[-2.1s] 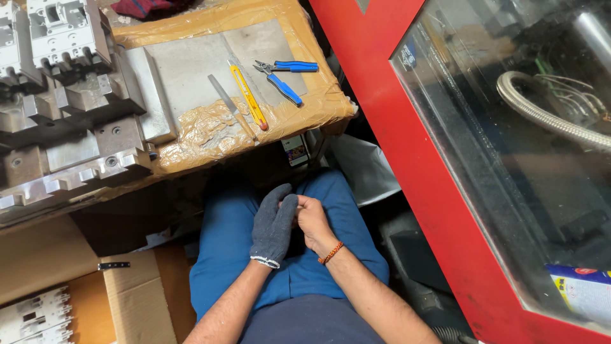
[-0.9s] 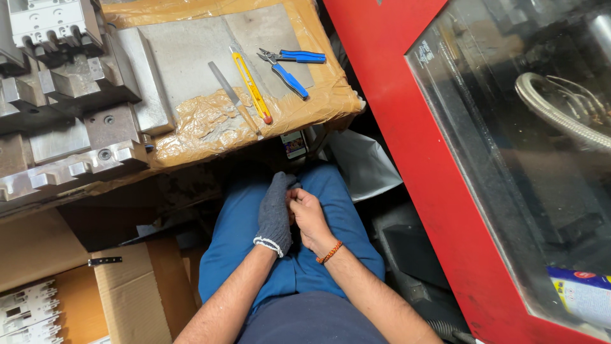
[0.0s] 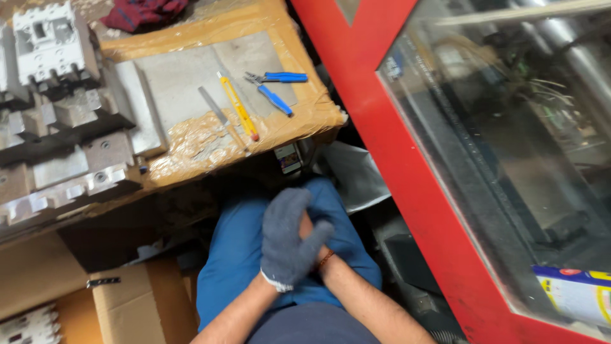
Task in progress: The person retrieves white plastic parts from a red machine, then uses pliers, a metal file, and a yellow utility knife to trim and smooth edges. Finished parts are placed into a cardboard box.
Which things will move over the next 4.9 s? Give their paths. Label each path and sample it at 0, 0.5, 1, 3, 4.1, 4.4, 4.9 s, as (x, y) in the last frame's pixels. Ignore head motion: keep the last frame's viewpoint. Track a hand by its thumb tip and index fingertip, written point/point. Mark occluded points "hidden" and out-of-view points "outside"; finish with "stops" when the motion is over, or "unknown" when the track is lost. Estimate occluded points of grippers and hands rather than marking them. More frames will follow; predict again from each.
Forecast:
white molded plastic housing: hidden hidden hidden hidden (352, 231) (342, 235) (329, 235)
red sliding machine door with window: (477, 162) (477, 162) (483, 156) outside (463, 98) (470, 148) (435, 153)
left hand: (329, 231)/(309, 199) outside/(540, 317) (572, 337)/(592, 294) (477, 64)/(463, 64) outside/(577, 303) outside (269, 245)/(286, 246)
right hand: (299, 200)/(281, 209) (267, 216)/(275, 230) (275, 219)/(279, 228) unknown

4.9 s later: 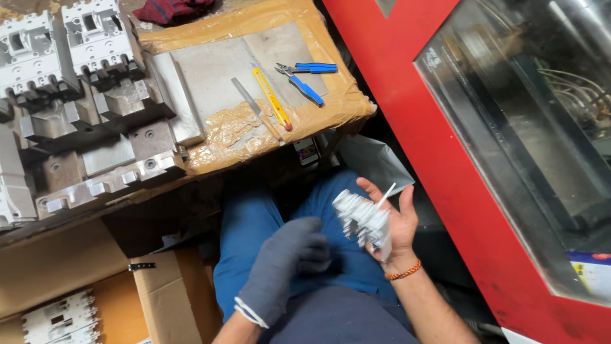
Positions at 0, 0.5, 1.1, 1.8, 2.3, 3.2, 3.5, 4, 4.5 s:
blue-handled cutting pliers: (304, 77) (304, 77) (304, 77) (328, 109) (303, 205) (277, 159) (274, 160) (286, 184) (290, 207)
white molded plastic housing: (364, 222) (283, 231) (286, 228) (280, 233) (242, 134) (248, 126) (249, 126) (248, 125) (246, 99)
left hand: (312, 231)/(325, 232) (264, 221)/(276, 210) (261, 211)/(277, 204) (251, 212)/(271, 206) (266, 134)/(256, 116) (280, 95)/(275, 89) (281, 90)/(269, 86) (284, 80)/(258, 85) (264, 91)/(240, 48)
right hand: (412, 188)/(358, 184) (298, 157)/(300, 135) (263, 99)/(245, 70) (328, 122)/(330, 107) (298, 209)/(296, 213) (277, 175)/(278, 125) (282, 177)/(283, 135) (280, 203)/(287, 168) (279, 220)/(286, 205)

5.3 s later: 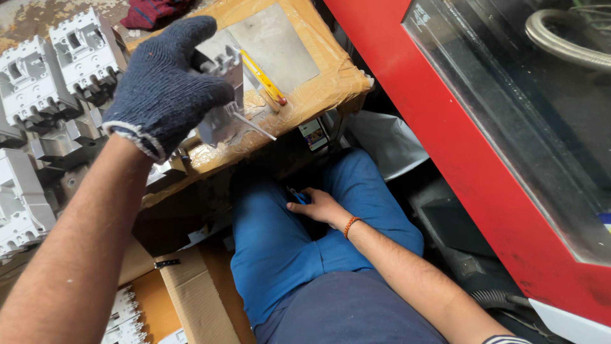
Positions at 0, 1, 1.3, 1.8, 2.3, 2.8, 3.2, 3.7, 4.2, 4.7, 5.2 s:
blue-handled cutting pliers: (300, 198) (276, 167) (267, 163) (257, 158) (369, 153) (349, 158) (338, 168) (306, 87) (288, 60) stops
flat metal file: (248, 81) (248, 81) (248, 81) (248, 81) (248, 81) (248, 81) (248, 81) (248, 81) (229, 72) (255, 101) (303, 191)
white molded plastic housing: (220, 91) (229, 130) (227, 130) (227, 127) (229, 123) (233, 125) (245, 153) (276, 222) (276, 216) (275, 218) (240, 156)
left hand: (232, 96)/(211, 35) (255, 88)/(233, 85) (251, 87)/(241, 90) (253, 84)/(235, 88) (249, 80)/(229, 85) (256, 88)/(226, 85) (262, 157)/(237, 127) (249, 209)/(262, 203) (250, 204)/(265, 197) (248, 207)/(263, 199) (247, 156)/(236, 135)
right hand: (287, 206)/(298, 195) (269, 182)/(269, 136) (258, 173)/(257, 128) (258, 170)/(256, 138) (372, 136)/(364, 145) (348, 161)/(347, 152) (330, 174)/(337, 151) (299, 106)/(296, 74) (253, 87)/(267, 85) (288, 108)/(290, 114) (307, 194)/(310, 210)

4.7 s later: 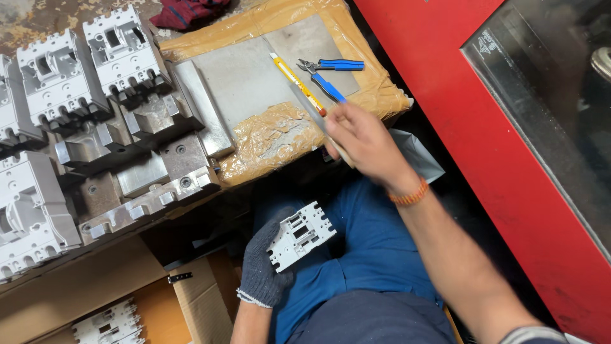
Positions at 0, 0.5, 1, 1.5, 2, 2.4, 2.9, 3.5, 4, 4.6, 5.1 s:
flat metal file: (321, 123) (332, 210) (337, 206) (330, 156) (326, 151) (316, 141) (322, 213) (329, 212) (330, 214) (329, 213) (332, 173)
white molded plastic housing: (301, 236) (291, 178) (300, 133) (299, 134) (295, 136) (296, 131) (292, 129) (297, 113) (291, 140) (293, 132) (296, 138)
left hand: (274, 223)/(287, 214) (305, 181)/(284, 154) (326, 109)/(315, 108) (317, 117)/(335, 109) (316, 116)/(332, 111) (313, 114)/(327, 111) (318, 106)/(324, 109) (310, 115)/(275, 69) (324, 112)/(310, 70) (335, 116)/(295, 99) (331, 109)/(307, 116)
right hand: (330, 126)/(330, 132) (327, 210)/(330, 227) (329, 209)/(335, 226) (319, 166)/(326, 187) (317, 165)/(324, 189) (308, 154)/(316, 174) (319, 215)/(329, 231) (320, 210)/(326, 225) (320, 210)/(326, 225) (321, 213)/(328, 227) (324, 184)/(328, 199)

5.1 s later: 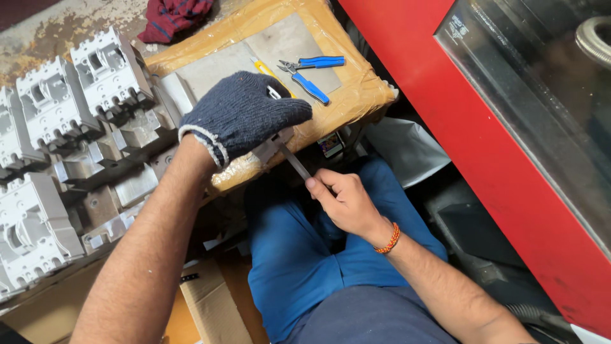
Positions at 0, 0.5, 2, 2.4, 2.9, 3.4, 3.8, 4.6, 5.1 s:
flat metal file: (304, 174) (283, 151) (288, 150) (317, 214) (328, 197) (336, 183) (277, 118) (272, 114) (272, 114)
yellow utility knife: (267, 74) (267, 74) (267, 74) (267, 74) (267, 74) (267, 74) (267, 74) (276, 86) (358, 224)
white molded plastic housing: (272, 140) (272, 144) (270, 143) (271, 136) (273, 133) (296, 242) (298, 238) stops
left hand: (303, 110)/(284, 118) (284, 134)/(293, 125) (293, 122)/(290, 124) (297, 108)/(286, 116) (304, 139)/(279, 113) (266, 225)/(284, 221) (267, 224)/(284, 218) stops
right hand: (311, 182)/(318, 196) (286, 152)/(289, 173) (295, 158)/(304, 181) (322, 217)/(334, 234) (332, 200)/(335, 215) (336, 194)/(337, 198) (277, 130)/(288, 131) (285, 97)/(295, 94) (347, 228)/(344, 227)

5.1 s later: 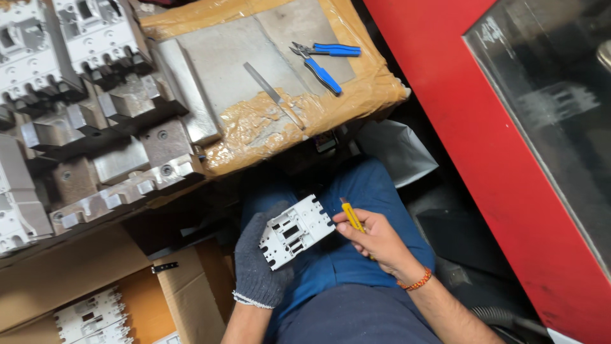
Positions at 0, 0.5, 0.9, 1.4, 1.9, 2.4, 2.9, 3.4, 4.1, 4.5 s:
yellow utility knife: (354, 222) (368, 219) (347, 226) (351, 239) (345, 240) (344, 254) (344, 243) (338, 249) (343, 259) (344, 265)
white molded plastic housing: (296, 232) (328, 252) (288, 235) (273, 231) (272, 233) (270, 234) (271, 233) (270, 233) (275, 230) (280, 231)
left hand: (260, 215)/(281, 206) (326, 261)/(325, 223) (302, 254)/(310, 218) (262, 234)/(287, 210) (263, 237)/(282, 212) (267, 243)/(281, 211) (265, 239)/(284, 210) (265, 237)/(292, 211) (273, 235)/(292, 208) (284, 238)/(301, 213)
right hand: (342, 224)/(338, 224) (350, 228)/(349, 232) (347, 230)/(332, 230) (337, 237)/(334, 225) (329, 237)/(334, 228) (329, 253)/(328, 246) (329, 241)/(334, 233) (325, 248)/(328, 240) (331, 257)/(327, 248) (329, 270)/(324, 262)

